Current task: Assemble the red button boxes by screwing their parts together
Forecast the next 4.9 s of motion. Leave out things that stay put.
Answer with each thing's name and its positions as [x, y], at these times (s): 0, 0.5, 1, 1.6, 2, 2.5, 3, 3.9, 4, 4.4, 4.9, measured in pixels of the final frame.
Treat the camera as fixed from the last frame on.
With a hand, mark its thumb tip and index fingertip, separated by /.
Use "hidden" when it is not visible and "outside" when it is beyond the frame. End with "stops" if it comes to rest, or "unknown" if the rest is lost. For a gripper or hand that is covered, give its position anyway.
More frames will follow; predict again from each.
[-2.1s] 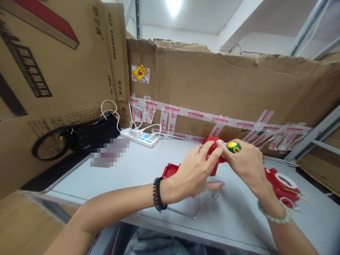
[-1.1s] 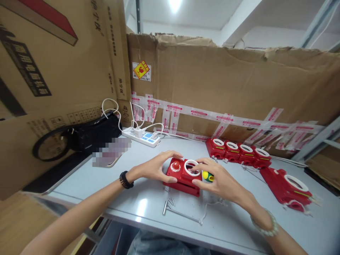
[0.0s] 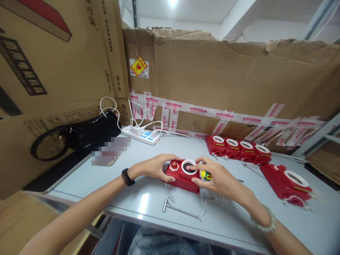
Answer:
green and yellow screwdriver: [205, 175] [203, 177] [228, 161] [197, 178] [193, 182] [237, 168] [229, 158] [224, 157] [224, 157] [221, 158] [220, 158]
small silver screw: hidden hidden hidden hidden hidden [197, 177] [199, 166] [198, 166] [198, 166] hidden hidden
left hand: [174, 183]/[183, 162] [184, 188]/[185, 168] [186, 189]/[185, 169] [182, 186]/[184, 169] [181, 185]/[183, 170] [184, 188]/[185, 168] stops
right hand: [195, 179]/[187, 169] [195, 181]/[187, 171] [211, 158]/[210, 151] [199, 167]/[200, 176] [192, 171]/[194, 179] [247, 154]/[240, 162] [236, 146]/[233, 153] [232, 146]/[229, 153] [230, 145]/[228, 153] [225, 146]/[224, 153] [225, 145]/[224, 153]

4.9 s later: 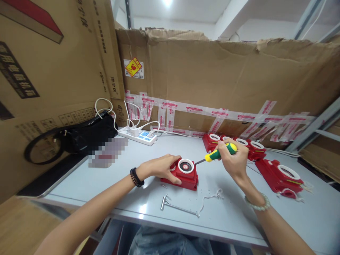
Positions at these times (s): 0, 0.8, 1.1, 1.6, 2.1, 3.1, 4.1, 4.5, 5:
green and yellow screwdriver: [215, 154] [201, 145] [203, 146] [203, 146] [202, 145] stops
left hand: [182, 186]/[181, 167] [182, 185]/[180, 168] [187, 182]/[190, 163] [188, 183]/[185, 167] stops
right hand: [219, 142]/[219, 150] [198, 135]/[206, 141] [202, 135]/[210, 142] [198, 133]/[206, 132] [196, 131]/[202, 136] [193, 131]/[204, 138] [197, 137]/[195, 133] [196, 133]/[206, 138] [201, 134]/[196, 128]

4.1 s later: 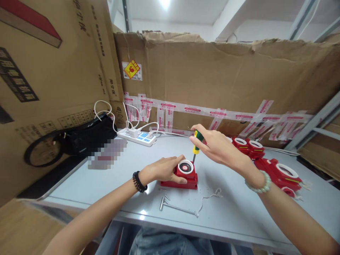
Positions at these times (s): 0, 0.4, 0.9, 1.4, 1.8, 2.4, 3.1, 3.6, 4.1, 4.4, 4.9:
right hand: [194, 137]/[192, 134] [193, 133]/[204, 138] [198, 134]/[194, 129] [192, 134]/[188, 135] [196, 137]/[192, 136] [196, 134]/[195, 131] [196, 133]/[204, 138] [191, 132]/[203, 137] [195, 131]/[202, 137] [197, 139]/[189, 132] [196, 132]/[201, 139]

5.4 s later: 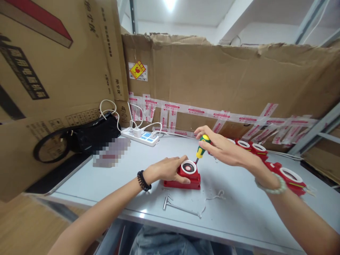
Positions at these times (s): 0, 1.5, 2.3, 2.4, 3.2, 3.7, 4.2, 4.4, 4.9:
green and yellow screwdriver: [201, 149] [183, 176] [179, 174] [178, 175] [208, 161] [218, 150] stops
red button box cover with white ring: [185, 171] [184, 162] [182, 162] [182, 161] [185, 164] stops
red button box base: [182, 184] [173, 178] [171, 179] [171, 179] [183, 176] stops
small silver screw: hidden hidden hidden hidden [184, 180] [196, 167] stops
left hand: [190, 184]/[186, 168] [188, 171]/[185, 159] [186, 168]/[182, 161] [185, 167]/[183, 161] [190, 175]/[182, 160] stops
right hand: [200, 141]/[194, 136] [183, 165]/[185, 168] [179, 163]/[182, 165] [177, 165]/[179, 166] [209, 149]/[211, 152] [219, 137]/[221, 143] stops

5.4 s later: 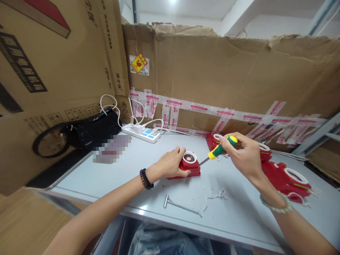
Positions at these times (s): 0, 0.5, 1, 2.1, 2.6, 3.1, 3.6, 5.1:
green and yellow screwdriver: [218, 150] [213, 148] [208, 148] [209, 149] [208, 149] [207, 148] [208, 149] [209, 149]
right hand: [221, 138]/[222, 142] [212, 136]/[219, 143] [213, 141]/[202, 131] [205, 137]/[215, 141] [208, 136]/[208, 130] [211, 135]/[202, 129] [208, 141]/[203, 132] [206, 137]/[213, 140]

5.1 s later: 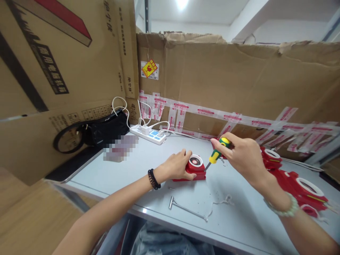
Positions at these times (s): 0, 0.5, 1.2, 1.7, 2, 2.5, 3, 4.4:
green and yellow screwdriver: [216, 154] [218, 155] [213, 152] [217, 154] [216, 154] [215, 155] [215, 153] [217, 173]
left hand: [195, 178]/[191, 161] [195, 177]/[191, 162] [196, 177]/[191, 161] [195, 177]/[190, 161] [195, 177]/[191, 161] [194, 177]/[190, 161] [194, 178]/[190, 162] [192, 175]/[188, 172]
right hand: [213, 141]/[220, 145] [216, 140]/[225, 146] [214, 142]/[208, 134] [217, 143]/[221, 144] [214, 149]/[215, 148] [219, 151]/[206, 141] [211, 139]/[218, 143] [218, 159]/[222, 164]

